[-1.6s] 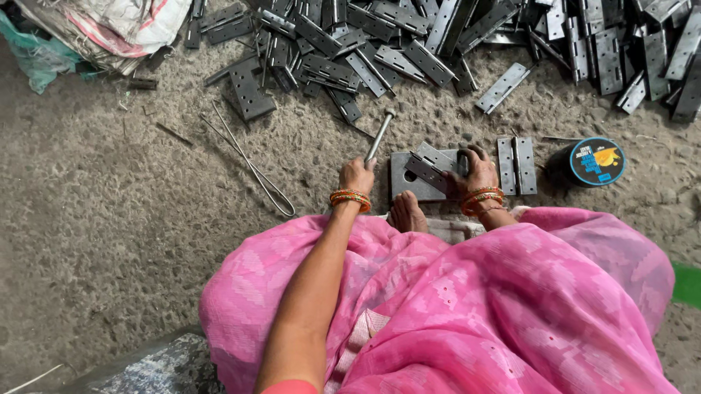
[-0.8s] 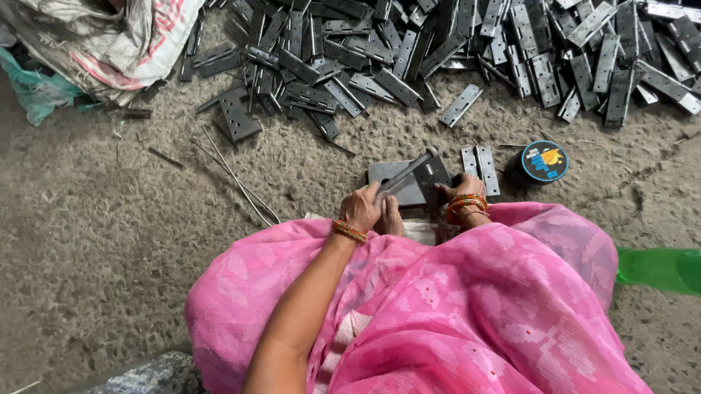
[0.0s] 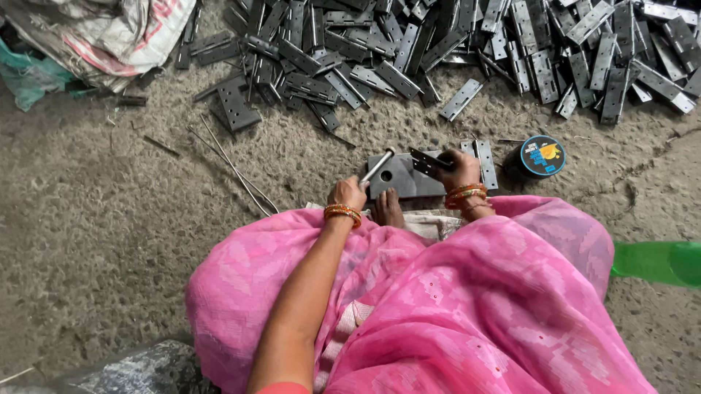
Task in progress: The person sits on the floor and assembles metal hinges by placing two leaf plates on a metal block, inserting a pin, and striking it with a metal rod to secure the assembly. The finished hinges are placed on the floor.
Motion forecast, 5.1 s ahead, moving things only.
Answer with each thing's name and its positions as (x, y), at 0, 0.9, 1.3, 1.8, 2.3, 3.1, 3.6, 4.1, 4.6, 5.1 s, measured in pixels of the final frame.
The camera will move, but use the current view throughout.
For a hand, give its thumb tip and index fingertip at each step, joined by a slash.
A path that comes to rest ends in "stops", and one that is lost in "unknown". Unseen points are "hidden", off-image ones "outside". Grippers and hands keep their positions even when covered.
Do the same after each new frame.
metal striking rod: (375, 170) (401, 93) (449, 122) (416, 54) (433, 178) (364, 153) (336, 168) stops
steel hinge: (429, 164) (431, 165) (437, 167) (430, 167) (428, 162) (428, 167) (414, 184) (444, 173) (477, 168) (477, 168)
left hand: (367, 182)/(358, 187) (382, 142)/(378, 143) (416, 168)/(412, 152) (402, 132)/(393, 105) (411, 193)/(409, 178) (361, 171)/(358, 173) (403, 189)/(402, 183) (409, 190)/(406, 187) (402, 180)/(405, 184) (400, 185)/(403, 186)
right hand: (433, 166)/(439, 158) (432, 163)/(436, 155) (431, 166)/(434, 156) (430, 166)/(433, 156) (433, 167)/(435, 162) (429, 163)/(430, 155) (426, 170)/(420, 168) (447, 156)/(449, 152) (480, 132)/(499, 118) (454, 115)/(486, 106)

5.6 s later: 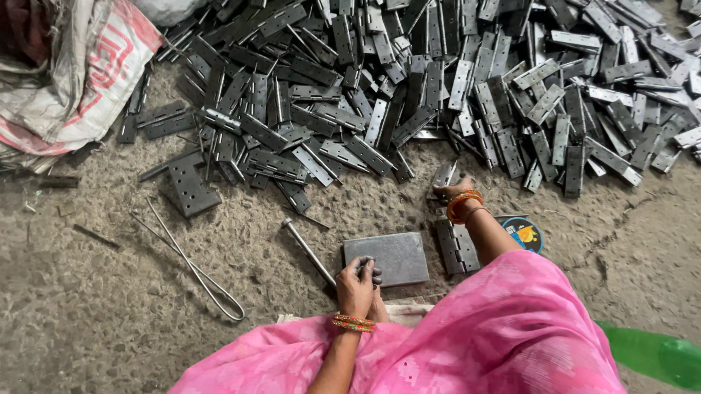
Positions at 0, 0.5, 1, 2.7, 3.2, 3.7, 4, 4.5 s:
steel hinge: (445, 178) (418, 271) (351, 224) hidden (335, 228) (355, 239) (398, 242) (387, 248)
left hand: (371, 261)/(374, 261) (391, 269)/(389, 240) (345, 241)/(336, 231) (358, 232)/(347, 225) (336, 235)/(320, 234) (352, 256)/(336, 255) (397, 269)/(374, 254) (358, 265)/(355, 262)
right hand: (431, 186)/(456, 179) (422, 255)/(412, 246) (396, 208)/(387, 210) (372, 217)/(374, 208) (378, 218)/(381, 205) (394, 230)/(392, 218) (380, 234)/(384, 232) (375, 242)/(371, 232)

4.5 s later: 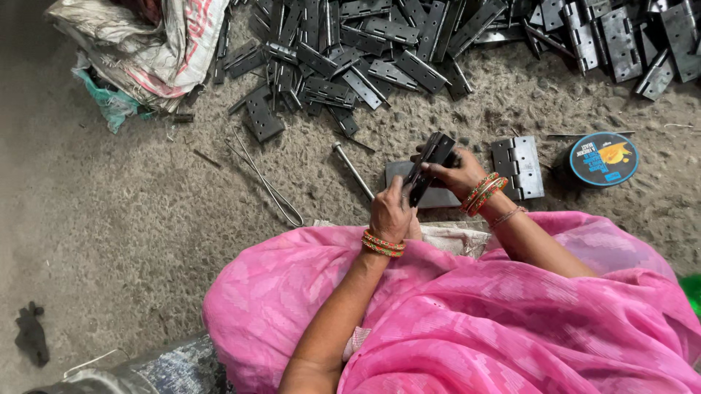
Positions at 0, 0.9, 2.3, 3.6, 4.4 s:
metal striking rod: (354, 172) (354, 172) (399, 134) (413, 117) (182, 207)
steel hinge: (428, 167) (456, 143) (436, 150) stops
left hand: (406, 189)/(404, 185) (367, 173)/(364, 169) (391, 175)/(386, 158) (403, 170)/(394, 146) (323, 214)/(307, 184)
right hand: (425, 166)/(423, 156) (451, 149)/(450, 139) (439, 158)/(431, 142) (432, 155)/(425, 148) (438, 157)/(432, 150)

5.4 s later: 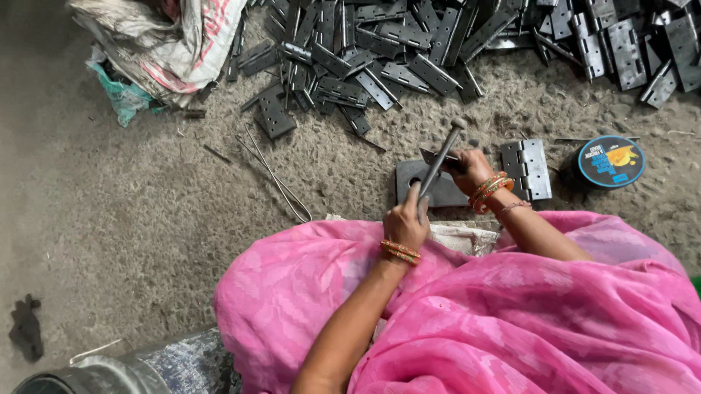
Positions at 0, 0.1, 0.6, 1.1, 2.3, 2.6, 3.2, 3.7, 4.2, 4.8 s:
metal striking rod: (437, 164) (430, 160) (123, 301) (314, 103) (429, 140) (391, 133) (425, 175) (69, 326) (400, 127) (406, 174)
left hand: (428, 192)/(422, 176) (415, 187)/(412, 175) (267, 232)/(284, 188) (326, 143)/(333, 144) (411, 188)/(404, 162) (385, 169)/(384, 164) (419, 203)/(412, 184) (211, 280)/(215, 246) (391, 167)/(384, 149) (403, 198)/(399, 187)

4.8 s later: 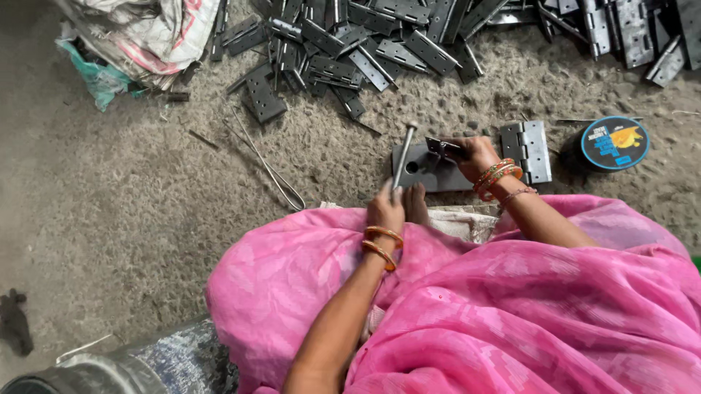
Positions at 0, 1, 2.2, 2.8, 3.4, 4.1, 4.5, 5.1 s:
metal striking rod: (402, 159) (393, 162) (352, 151) (366, 146) (359, 148) (359, 148) (359, 148) (363, 157)
steel hinge: (447, 149) (458, 172) (524, 125) (510, 136) stops
steel hinge: (370, 68) (370, 68) (370, 68) (370, 68) (369, 71) (381, 102) (450, 116) (472, 119)
left hand: (400, 183)/(395, 172) (398, 174)/(401, 185) (370, 158)/(371, 164) (378, 166)/(365, 159) (388, 98)/(375, 99) (377, 125)/(379, 125) (417, 135)/(422, 130) (378, 176)/(365, 170)
right hand: (445, 150)/(439, 139) (466, 181)/(480, 160) (542, 133)/(554, 117) (523, 134)/(526, 123) (494, 150)/(492, 140) (474, 154)/(471, 146) (463, 121)/(462, 113) (469, 123)/(473, 116)

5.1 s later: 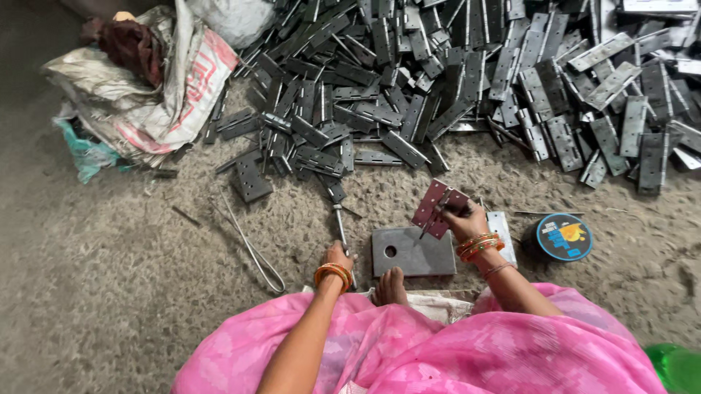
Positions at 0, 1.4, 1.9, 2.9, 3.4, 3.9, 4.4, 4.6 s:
metal striking rod: (342, 235) (289, 234) (208, 118) (394, 211) (351, 232) (304, 241) (300, 247) (300, 247)
steel hinge: (440, 208) (419, 224) (419, 226) (419, 229) (475, 227) (465, 228) stops
left hand: (356, 253)/(343, 248) (345, 246)/(349, 227) (296, 220)/(275, 186) (382, 248)/(375, 224) (352, 248)/(350, 248) (321, 256)/(315, 256) (377, 190)/(373, 175) (376, 183)/(375, 160)
right hand: (438, 209)/(441, 203) (417, 229)/(417, 225) (414, 224)/(414, 220) (415, 228)/(412, 216) (464, 215)/(480, 207) (492, 195)/(493, 183) (476, 201)/(472, 192) (479, 204)/(473, 195)

